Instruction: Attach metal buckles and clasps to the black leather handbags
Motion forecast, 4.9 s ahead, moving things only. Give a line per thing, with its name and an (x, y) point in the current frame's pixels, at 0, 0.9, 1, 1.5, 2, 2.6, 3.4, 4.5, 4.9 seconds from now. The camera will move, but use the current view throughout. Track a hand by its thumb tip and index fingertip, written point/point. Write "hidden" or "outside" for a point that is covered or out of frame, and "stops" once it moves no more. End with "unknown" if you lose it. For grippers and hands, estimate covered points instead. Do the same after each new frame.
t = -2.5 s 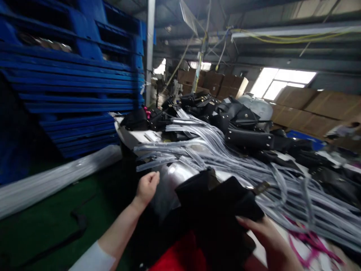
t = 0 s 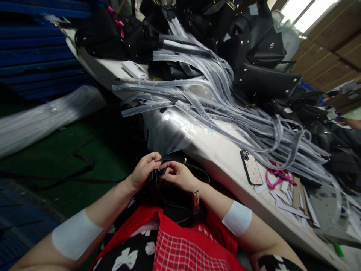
black leather handbag with gold clasp: (178, 192) (182, 191) (183, 191) (182, 195) (180, 195) (185, 186) (183, 189) (192, 192) (192, 195)
left hand: (160, 163)/(155, 165) (163, 163)/(158, 163) (163, 162)/(158, 163) (165, 164)/(159, 165) (166, 164)/(161, 165) (178, 153)/(172, 157) (189, 164)/(186, 167) (187, 187)/(194, 181) (190, 174)/(191, 177)
right hand: (159, 178)/(160, 171) (171, 176)/(178, 182) (172, 178)/(179, 182) (164, 182)/(166, 171) (165, 180)/(168, 181) (192, 180)/(190, 181) (189, 180)/(191, 185) (199, 173)/(198, 187) (198, 187)/(194, 188)

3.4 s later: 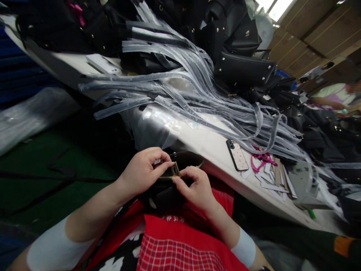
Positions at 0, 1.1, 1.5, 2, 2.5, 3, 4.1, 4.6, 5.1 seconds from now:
black leather handbag with gold clasp: (168, 188) (179, 190) (178, 193) (176, 192) (179, 192) (178, 193) (178, 191) (178, 189) (174, 188)
left hand: (172, 162)/(169, 166) (172, 185)/(180, 178) (174, 172)/(176, 175) (180, 175)/(174, 180) (178, 176)/(178, 181) (176, 178)/(177, 184) (176, 177)/(174, 181) (178, 175)/(174, 181) (175, 166)/(174, 166)
right hand: (174, 178)/(178, 183) (184, 169)/(185, 184) (184, 183)/(180, 185) (182, 182)/(179, 183) (183, 174)/(184, 175) (182, 175)/(185, 179) (180, 174)/(181, 174) (179, 171)/(182, 173) (179, 174)/(182, 178)

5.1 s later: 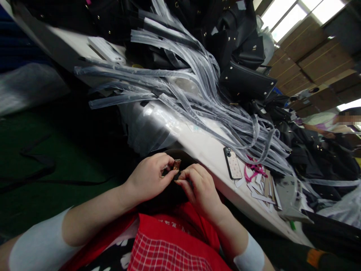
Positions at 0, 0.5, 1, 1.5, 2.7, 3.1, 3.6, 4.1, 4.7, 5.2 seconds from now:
black leather handbag with gold clasp: (172, 194) (175, 193) (174, 193) (173, 191) (171, 186) (174, 186) (173, 189) (171, 187) (172, 190) (172, 181)
left hand: (175, 170)/(174, 170) (175, 170)/(173, 170) (176, 169)/(172, 172) (175, 167)/(172, 171) (173, 165)/(171, 168) (175, 165)/(171, 169) (173, 164)/(169, 170) (181, 167)/(176, 174) (184, 175)/(178, 183) (190, 193)/(184, 201)
right hand: (179, 180)/(182, 183) (182, 168)/(183, 159) (181, 169)/(174, 161) (181, 165)/(178, 164) (180, 165)/(180, 168) (182, 161)/(176, 163) (180, 163)/(173, 164) (182, 161)/(180, 155) (184, 165)/(180, 165) (193, 184)/(189, 185)

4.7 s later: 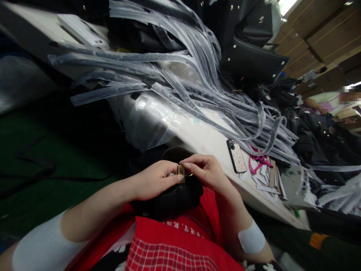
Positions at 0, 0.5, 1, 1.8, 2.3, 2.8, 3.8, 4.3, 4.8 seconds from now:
black leather handbag with gold clasp: (172, 194) (172, 183) (171, 184) (172, 184) (172, 183) (172, 183) (171, 183) (170, 180) (169, 179)
left hand: (185, 177)/(179, 185) (193, 195)/(186, 204) (194, 201)/(184, 209) (197, 204)/(184, 208) (196, 204)/(184, 208) (198, 206)/(185, 210) (197, 196)/(186, 202) stops
right hand: (184, 166)/(180, 165) (196, 186)/(191, 186) (191, 195)/(195, 193) (195, 196)/(196, 194) (198, 194)/(196, 194) (197, 195)/(195, 195) (198, 192)/(191, 184) (195, 194)/(194, 192) (192, 187)/(193, 188)

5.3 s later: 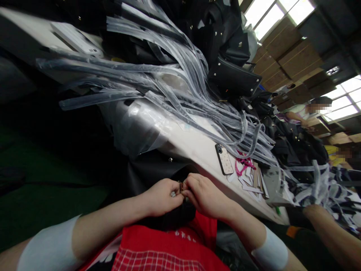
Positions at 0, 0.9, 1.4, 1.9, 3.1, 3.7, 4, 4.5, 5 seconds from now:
black leather handbag with gold clasp: (161, 181) (161, 183) (160, 182) (160, 182) (166, 184) (171, 190) (174, 195) (163, 192) (154, 183)
left hand: (185, 197)/(176, 202) (182, 197)/(175, 200) (184, 195)/(175, 202) (186, 198)/(176, 201) (181, 194)/(179, 194) (181, 175)/(182, 186) (150, 154)/(154, 149) (145, 178)/(128, 178) unknown
right hand: (186, 192)/(186, 193) (184, 193)/(184, 193) (188, 194)/(184, 195) (184, 193)/(183, 187) (179, 189)/(183, 190) (191, 201)/(188, 192) (187, 233)/(185, 225) (157, 246)/(154, 235) (155, 203)/(157, 199)

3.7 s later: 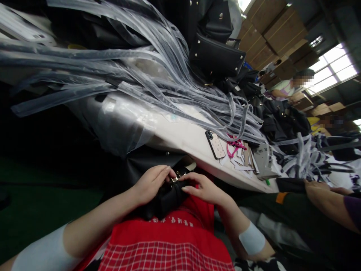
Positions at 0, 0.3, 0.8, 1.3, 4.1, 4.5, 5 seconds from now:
black leather handbag with gold clasp: (162, 183) (163, 189) (151, 187) (144, 180) hidden hidden hidden
black leather handbag with studded base: (218, 56) (218, 56) (218, 56) (218, 56) (218, 56) (211, 54) (206, 58)
left hand: (171, 168)/(174, 178) (132, 152)/(138, 145) (132, 176)/(112, 180) unknown
right hand: (184, 190)/(181, 182) (179, 221)/(177, 214) (147, 241)/(144, 231) (148, 198)/(149, 194) (228, 106)/(227, 109) (222, 73)/(236, 50) (219, 76)/(221, 74)

